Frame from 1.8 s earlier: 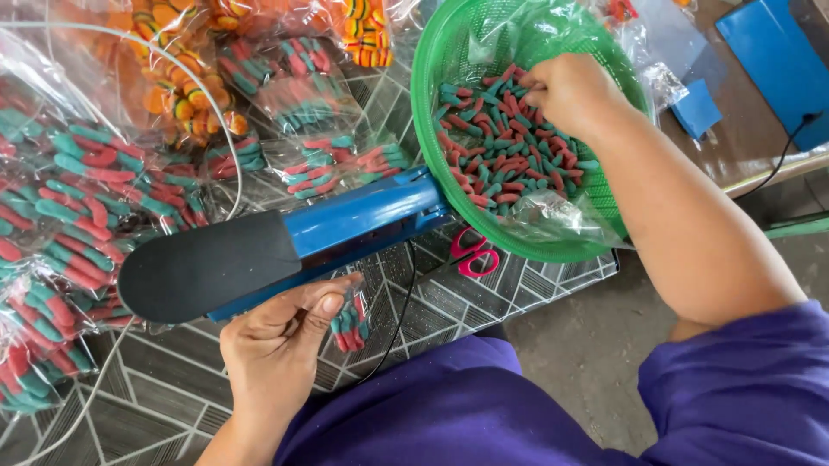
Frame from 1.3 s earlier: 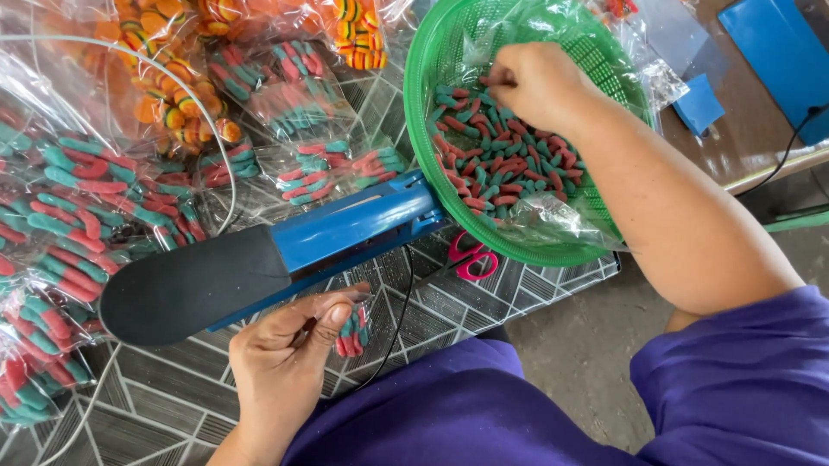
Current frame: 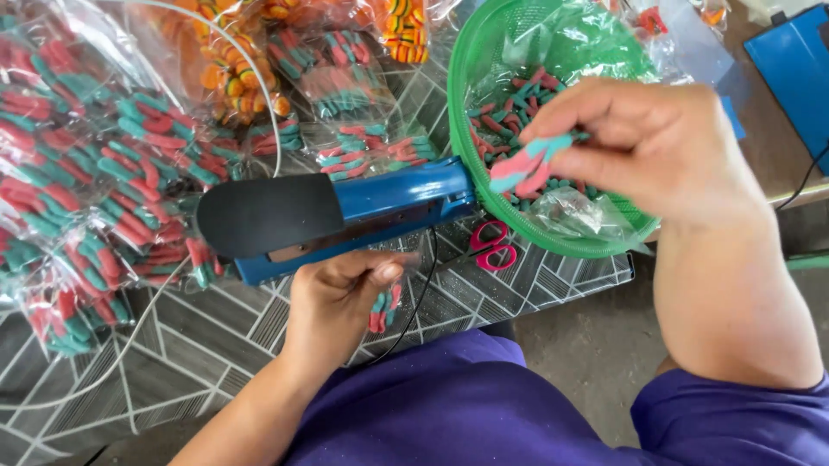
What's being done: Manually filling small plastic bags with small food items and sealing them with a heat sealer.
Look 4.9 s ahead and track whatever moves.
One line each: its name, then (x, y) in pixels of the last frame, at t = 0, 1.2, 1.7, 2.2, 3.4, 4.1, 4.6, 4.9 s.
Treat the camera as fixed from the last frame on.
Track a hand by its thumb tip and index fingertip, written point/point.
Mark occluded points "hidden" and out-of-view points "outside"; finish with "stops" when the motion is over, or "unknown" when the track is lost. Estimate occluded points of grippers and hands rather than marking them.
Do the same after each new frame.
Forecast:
small bunch of pink and teal gummy worms: (528, 163) (400, 242) (403, 267) (416, 245) (416, 254) (422, 249) (420, 252) (416, 255)
left hand: (396, 269)/(406, 258) (406, 265)/(408, 260) (412, 271)/(410, 267) (405, 267)/(404, 254) (411, 277)/(407, 246) stops
right hand: (550, 163)/(536, 134) (451, 218)/(414, 246) (441, 237)/(404, 266) (442, 228)/(414, 232) (446, 227)/(409, 243) (450, 237)/(427, 235) (436, 252)/(419, 221) (417, 269)/(401, 238)

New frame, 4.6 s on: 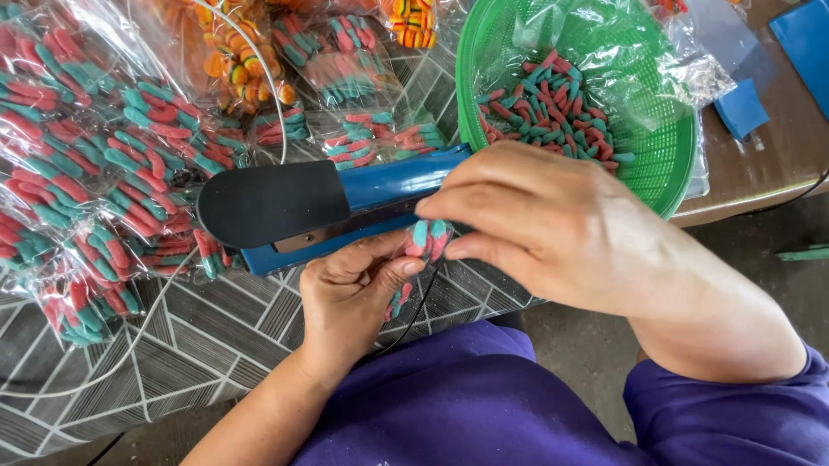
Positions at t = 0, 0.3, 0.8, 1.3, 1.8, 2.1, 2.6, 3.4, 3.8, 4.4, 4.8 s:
clear plastic bag strip with gummies: (409, 274) (407, 276) (411, 277) (413, 262) (414, 260) (418, 259) (424, 264) (422, 264) (421, 257) (414, 273) (422, 269)
small bunch of pink and teal gummy worms: (427, 239) (424, 243) (419, 253) (418, 248) (420, 240) (424, 242) (431, 250) (426, 252) (420, 246) (411, 265) (419, 268)
single pink and teal gummy worm: hidden hidden hidden hidden hidden (513, 159) (456, 229) (463, 228) (449, 235) (438, 265) (448, 264)
left hand: (419, 267)/(412, 237) (415, 267)/(406, 239) (423, 273)/(420, 246) (415, 276)/(405, 249) (418, 273)/(405, 241) (427, 274)/(420, 245) (437, 284)/(440, 246) (434, 274)/(422, 211) (434, 268)/(414, 210) (420, 270)/(415, 239) (443, 297)/(435, 269)
right hand: (444, 239)/(426, 207) (425, 257)/(408, 225) (451, 241)/(430, 210) (516, 105)/(490, 84) (536, 90)/(520, 87) (547, 138)/(527, 137) (468, 200)/(452, 228) (473, 194)/(452, 234) (446, 221)/(435, 220) (449, 259)/(439, 249) (451, 265)/(456, 251)

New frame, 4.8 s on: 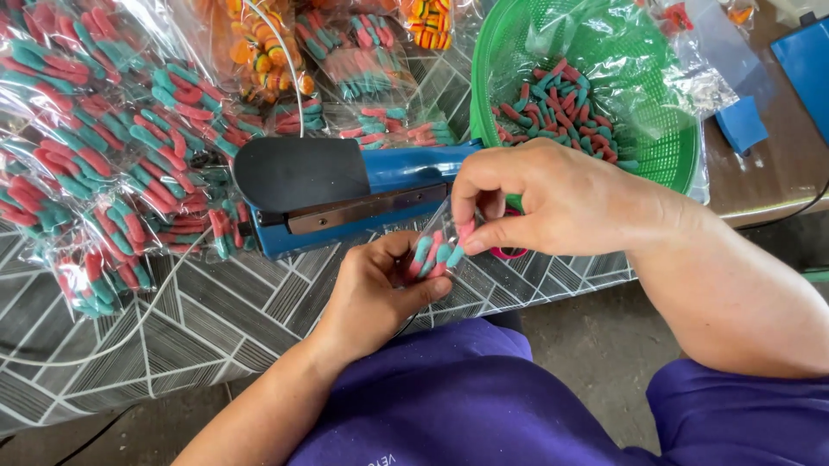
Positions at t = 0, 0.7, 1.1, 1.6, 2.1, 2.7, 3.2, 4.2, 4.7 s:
clear plastic bag strip with gummies: (433, 254) (426, 255) (424, 248) (433, 243) (437, 243) (423, 260) (389, 264) (370, 270) (368, 267)
small bunch of pink and teal gummy worms: (429, 255) (424, 251) (423, 242) (428, 247) (432, 244) (419, 260) (387, 270) (361, 232) (357, 241)
left hand: (451, 284)/(444, 257) (436, 277)/(440, 251) (432, 257)/(430, 233) (443, 275)/(435, 255) (447, 270)/(439, 246) (446, 272)/(435, 238) (415, 278)/(406, 254) (390, 247)/(365, 275) (380, 259)/(364, 281)
right hand: (463, 249)/(468, 235) (453, 245)/(449, 249) (441, 253)/(450, 232) (455, 236)/(453, 230) (457, 227)/(454, 228) (440, 250)/(432, 246) (415, 260)/(405, 233) (371, 276)/(359, 243) (353, 289)/(358, 214)

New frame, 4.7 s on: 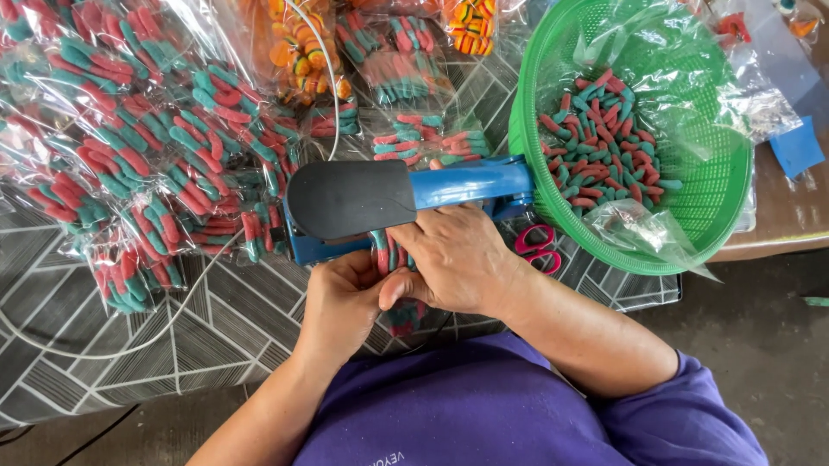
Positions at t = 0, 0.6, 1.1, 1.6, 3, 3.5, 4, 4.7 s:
blue heat sealer with black handle: (409, 192) (409, 192) (386, 203) (385, 203) (390, 201) (412, 192) stops
small bunch of pink and teal gummy worms: (387, 251) (392, 247) (391, 251) (390, 250) (389, 246) (392, 245) (389, 248) (400, 266)
single pink and teal gummy worm: hidden (414, 244) (412, 251) (411, 249) (410, 244) (412, 242) (410, 244) (420, 262)
left hand: (410, 272)/(392, 293) (412, 275)/(410, 278) (410, 275)/(410, 278) (411, 277)/(408, 269) (409, 274)/(408, 268) (409, 272)/(409, 267) (421, 269)/(405, 283) (417, 286)/(409, 277)
right hand: (383, 303)/(391, 225) (370, 164)/(317, 56) (295, 173)/(294, 91) (291, 162)/(300, 106) (296, 161)/(302, 102) (490, 282)/(480, 268) (451, 239)/(412, 206) (515, 262)/(506, 259)

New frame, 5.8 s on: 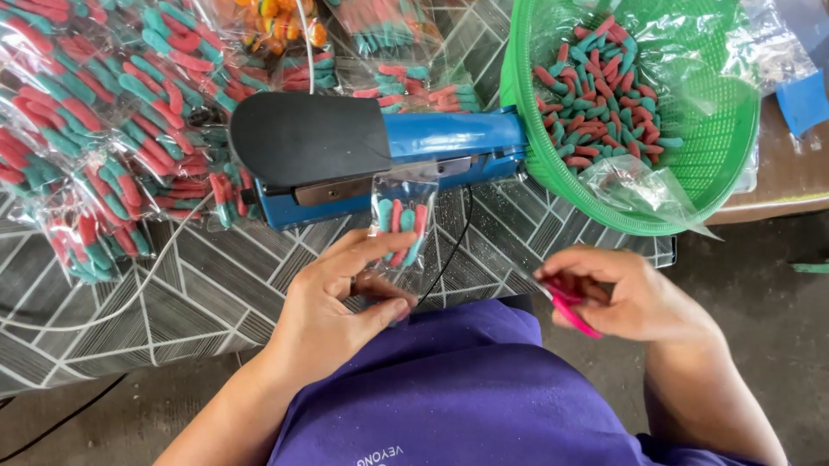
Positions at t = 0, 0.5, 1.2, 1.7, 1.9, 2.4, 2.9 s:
clear plastic bag strip with gummies: (400, 241) (451, 255) (453, 255) (458, 261) (446, 260) (110, 94) hidden
pink-handled scissors: (562, 298) (508, 315) (501, 316) (481, 316) (485, 314) (528, 211) (527, 209)
small bunch of pink and teal gummy worms: (395, 230) (447, 242) (451, 243) (459, 251) (446, 251) (91, 61) hidden
single pink and teal gummy worm: (417, 234) (466, 249) (468, 254) (477, 259) (465, 256) (135, 74) hidden
left hand: (408, 306)/(412, 238) (441, 318)/(463, 253) (447, 315)/(470, 255) (454, 322)/(475, 266) (439, 321)/(462, 265) (161, 128)/(118, 91) (322, 21)/(366, 4)
right hand: (559, 315)/(540, 280) (511, 350)/(479, 305) (495, 346)/(481, 311) (483, 348)/(470, 315) (486, 344)/(475, 313) (549, 228)/(525, 203) (548, 241)/(514, 232)

